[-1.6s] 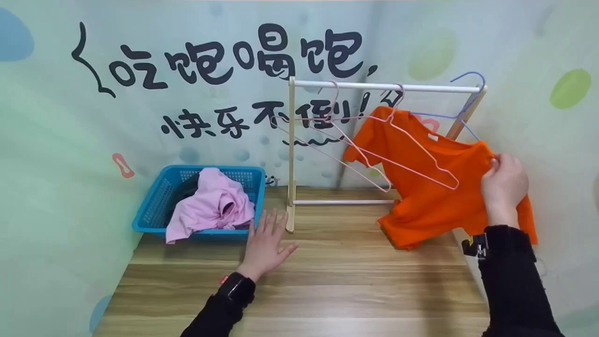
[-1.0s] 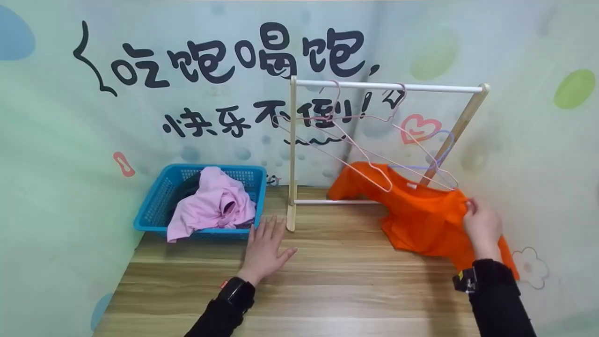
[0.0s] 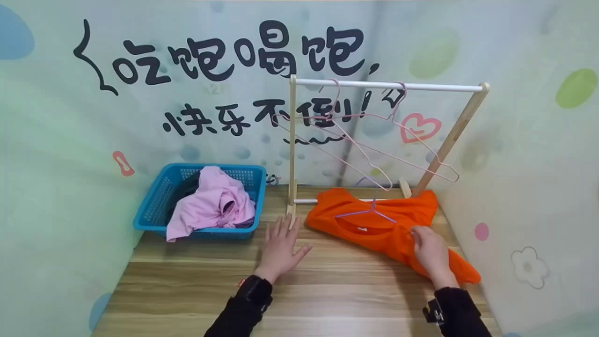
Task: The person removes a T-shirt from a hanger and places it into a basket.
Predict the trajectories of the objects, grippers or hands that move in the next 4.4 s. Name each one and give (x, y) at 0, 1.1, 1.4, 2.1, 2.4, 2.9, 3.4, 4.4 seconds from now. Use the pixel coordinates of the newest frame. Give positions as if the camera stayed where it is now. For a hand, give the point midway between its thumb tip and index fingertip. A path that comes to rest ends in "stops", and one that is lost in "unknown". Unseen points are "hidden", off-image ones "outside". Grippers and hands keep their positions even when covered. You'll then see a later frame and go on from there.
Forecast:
orange T-shirt: (384, 230) (345, 245) (343, 244) (345, 238) (344, 236) (342, 242) (337, 246) (336, 244)
blue wire hanger: (372, 217) (323, 234) (321, 229) (314, 218) (309, 215) (316, 219) (319, 227) (327, 227)
left hand: (304, 224) (323, 218) (322, 217) (299, 205) (289, 201) (294, 205) (303, 211) (283, 218)
right hand: (410, 225) (359, 226) (358, 220) (389, 206) (395, 205) (380, 209) (355, 222) (383, 227)

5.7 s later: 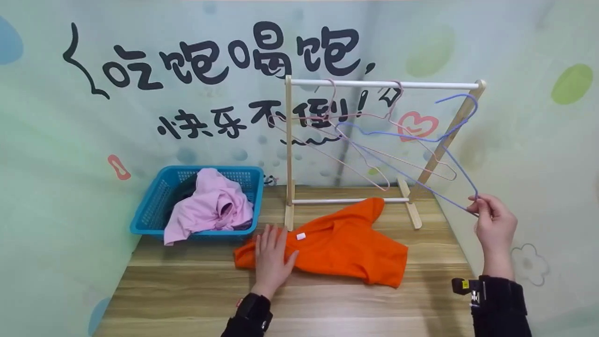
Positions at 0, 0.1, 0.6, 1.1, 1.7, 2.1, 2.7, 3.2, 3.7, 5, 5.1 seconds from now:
orange T-shirt: (335, 247) (335, 247) (335, 247) (335, 247) (335, 247) (335, 247) (334, 246) (329, 247) (313, 242) (218, 190) (218, 190)
blue wire hanger: (423, 157) (426, 154) (392, 142) (372, 135) (365, 138) stops
left hand: (291, 232) (296, 234) (316, 239) (322, 239) (327, 243) (328, 250) (318, 250) (308, 241) (289, 214) (195, 162) (202, 168)
right hand: (472, 191) (474, 189) (440, 172) (418, 159) (422, 174) (416, 204) (405, 229) (403, 235) (397, 237) (381, 237) (377, 235)

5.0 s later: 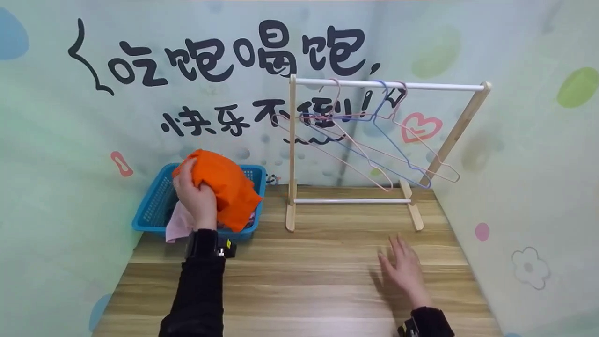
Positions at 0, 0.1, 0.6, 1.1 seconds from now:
left hand: (198, 159) (205, 166) (232, 195) (237, 204)
right hand: (384, 238) (380, 236) (363, 235) (357, 235)

